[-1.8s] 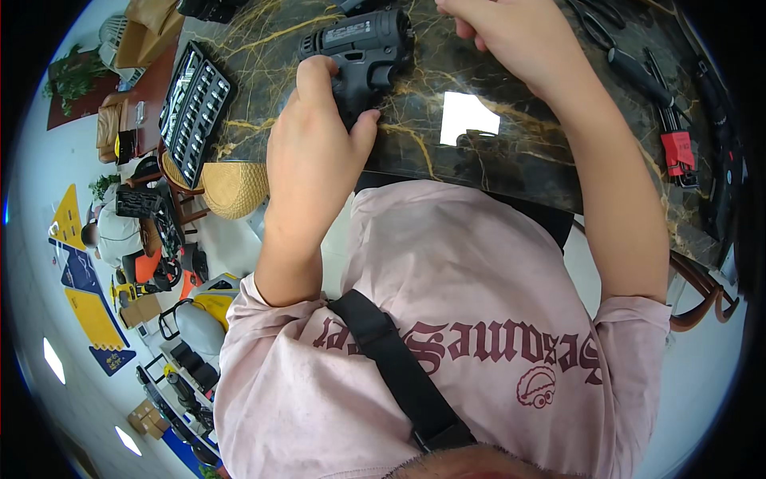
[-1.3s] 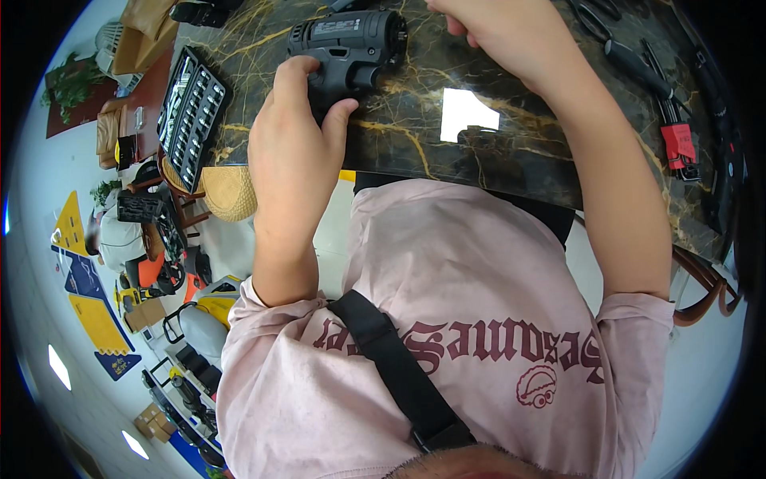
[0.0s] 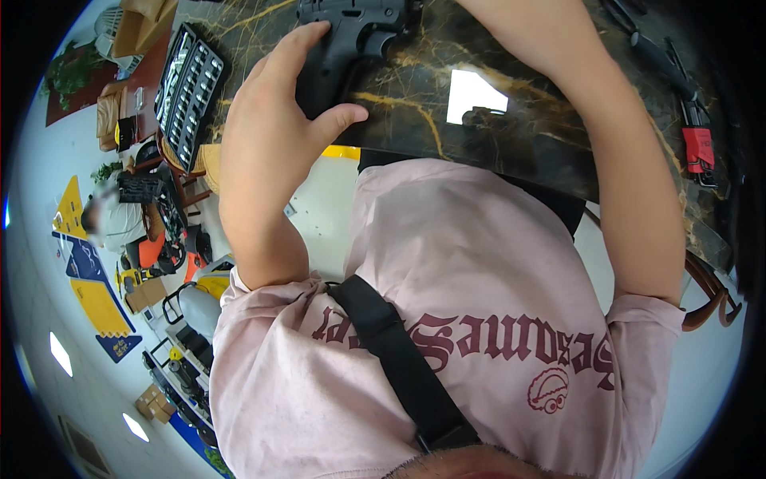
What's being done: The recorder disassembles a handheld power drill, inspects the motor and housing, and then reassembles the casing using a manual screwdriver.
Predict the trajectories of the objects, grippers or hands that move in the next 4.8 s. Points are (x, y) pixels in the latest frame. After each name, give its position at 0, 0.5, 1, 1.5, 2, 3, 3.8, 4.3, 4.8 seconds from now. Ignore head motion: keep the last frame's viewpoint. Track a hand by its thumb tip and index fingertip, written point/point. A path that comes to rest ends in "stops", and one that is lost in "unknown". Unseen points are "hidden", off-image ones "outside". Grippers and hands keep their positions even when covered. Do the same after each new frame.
black drill body: (349, 24) (350, 31) outside outside hidden hidden outside outside outside
left hand: (352, 101)/(322, 28) (357, 81)/(316, 23) (330, 29)/outside outside unknown

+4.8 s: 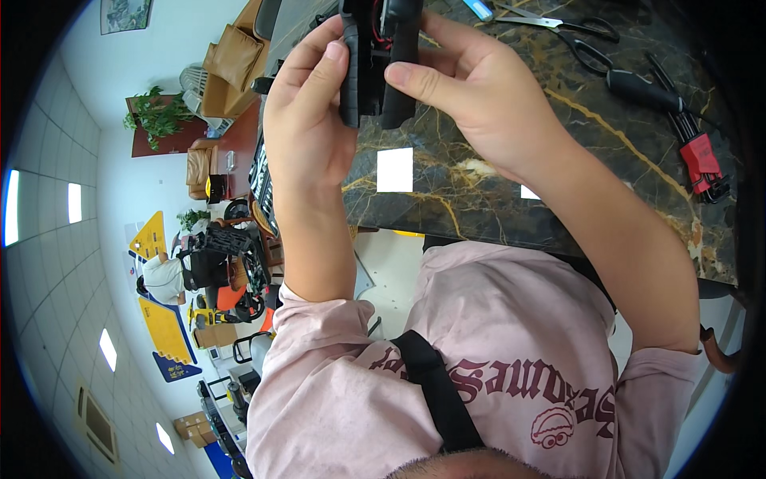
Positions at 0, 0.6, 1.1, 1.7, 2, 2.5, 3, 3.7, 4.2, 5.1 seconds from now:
black drill body: (381, 42) (375, 44) (377, 47) (379, 56) (388, 55) (396, 11) (409, 20) (383, 67) (368, 97) (377, 101)
left hand: (326, 50)/(342, 20) (305, 56)/(322, 26) (318, 56)/(319, 24) (323, 66)/(326, 36) (369, 76)/(363, 42) (365, 78)/(359, 45) (348, 50)/(316, 28) (361, 144)/(349, 32) (394, 161)/(358, 60) (399, 88)/(390, 74)
right hand: (391, 70)/(374, 33) (393, 71)/(373, 35) (390, 75)/(372, 36) (384, 86)/(369, 44) (388, 96)/(381, 64) (398, 96)/(377, 49) (390, 81)/(391, 73) (411, 137)/(417, 98) (419, 142)/(418, 99) (426, 95)/(379, 42)

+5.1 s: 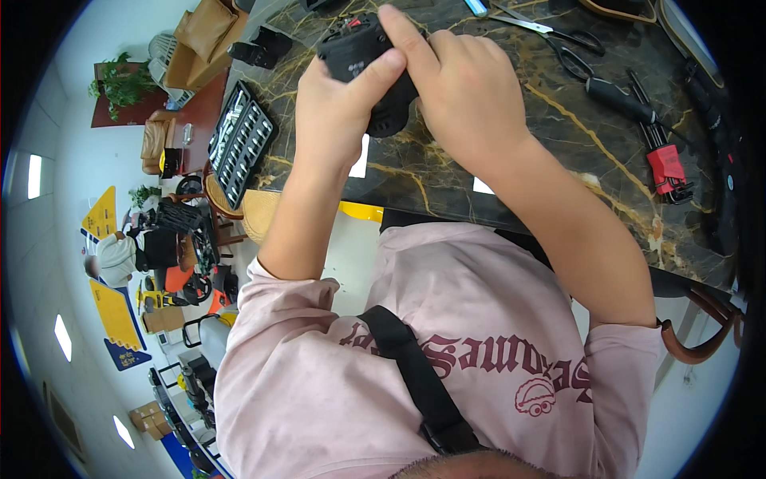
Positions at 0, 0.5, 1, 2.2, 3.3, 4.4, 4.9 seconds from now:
black drill body: (371, 69) (445, 30) outside (493, 12) (488, 18) (439, 52) (453, 52)
black drill chuck and gearbox assembly: (250, 54) (250, 54) (250, 54) (250, 54) (250, 54) (273, 62) (227, 84)
left hand: (397, 59)/(386, 47) (271, 29)/(377, 24) (492, 149)/(431, 52) (505, 148)/(451, 96) (327, 46)/(317, 38) (232, 74)/(262, 47) (193, 114)/(235, 59)
right hand: (418, 71)/(387, 13) (431, 41)/(431, 10) (508, 4)/outside (482, 51)/(410, 9) (501, 57)/(420, 14) (465, 108)/(386, 95) (530, 73)/(397, 125)

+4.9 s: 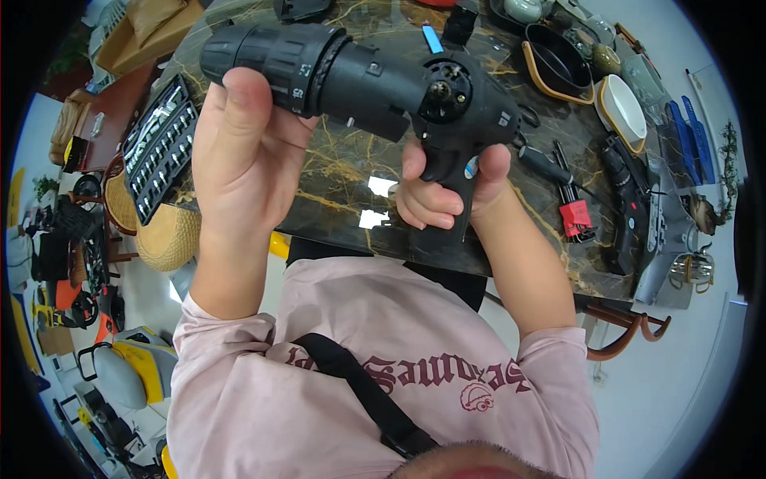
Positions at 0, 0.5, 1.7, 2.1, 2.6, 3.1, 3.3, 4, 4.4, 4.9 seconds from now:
black drill body: (464, 122) (463, 134) (450, 133) (448, 135) (454, 138) (458, 151) (453, 156) (450, 165) (452, 159) (427, 173)
black drill chuck and gearbox assembly: (314, 74) (339, 73) (297, 89) (293, 110) (300, 98) (295, 104) (291, 104) (280, 101) (277, 105) (293, 99)
left hand: (195, 88)/(269, 43) (260, 65)/(319, 53) (252, 111)/(258, 50) (293, 138)/(277, 64) (249, 76)/(268, 50) (249, 71)/(278, 51) (248, 73)/(277, 55) (234, 100)/(277, 24) (248, 99)/(284, 22) (254, 69)/(276, 52)
right hand: (516, 154)/(390, 170) (532, 160)/(400, 185) (490, 166)/(376, 178) (449, 183)/(370, 157) (415, 194)/(376, 143) (403, 185)/(390, 155) (407, 166)/(393, 147) (393, 178)/(391, 148) (398, 185)/(375, 158) (394, 165)/(380, 114)

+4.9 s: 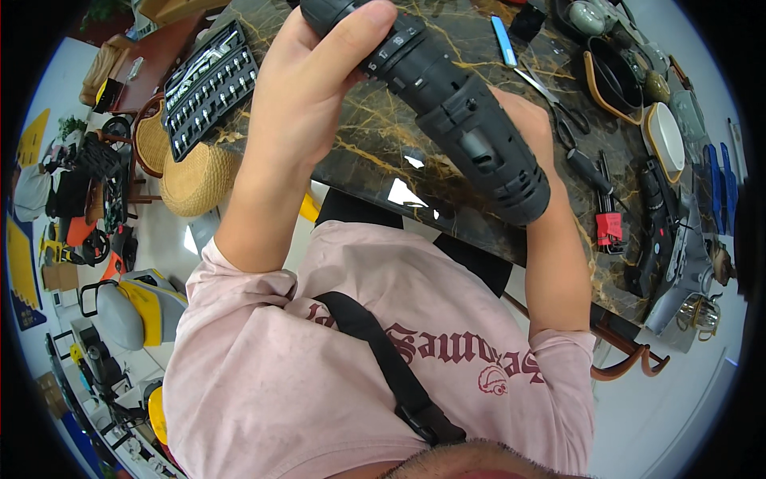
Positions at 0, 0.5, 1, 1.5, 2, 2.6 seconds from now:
black drill body: (485, 150) (496, 153) (486, 134) (469, 119) (540, 100) (515, 64)
black drill chuck and gearbox assembly: (389, 43) (394, 41) (276, 6) (297, 17) stops
left hand: (340, 13)/(359, 4) (351, 10)/outside outside (290, 25)/outside (283, 32)/(299, 9) (468, 133)/(496, 57)
right hand: (454, 137)/(449, 85) (457, 135)/(458, 100) (468, 114)/(478, 67) (477, 100)/(485, 60) (480, 102)/(484, 58) (466, 96)/(494, 50)

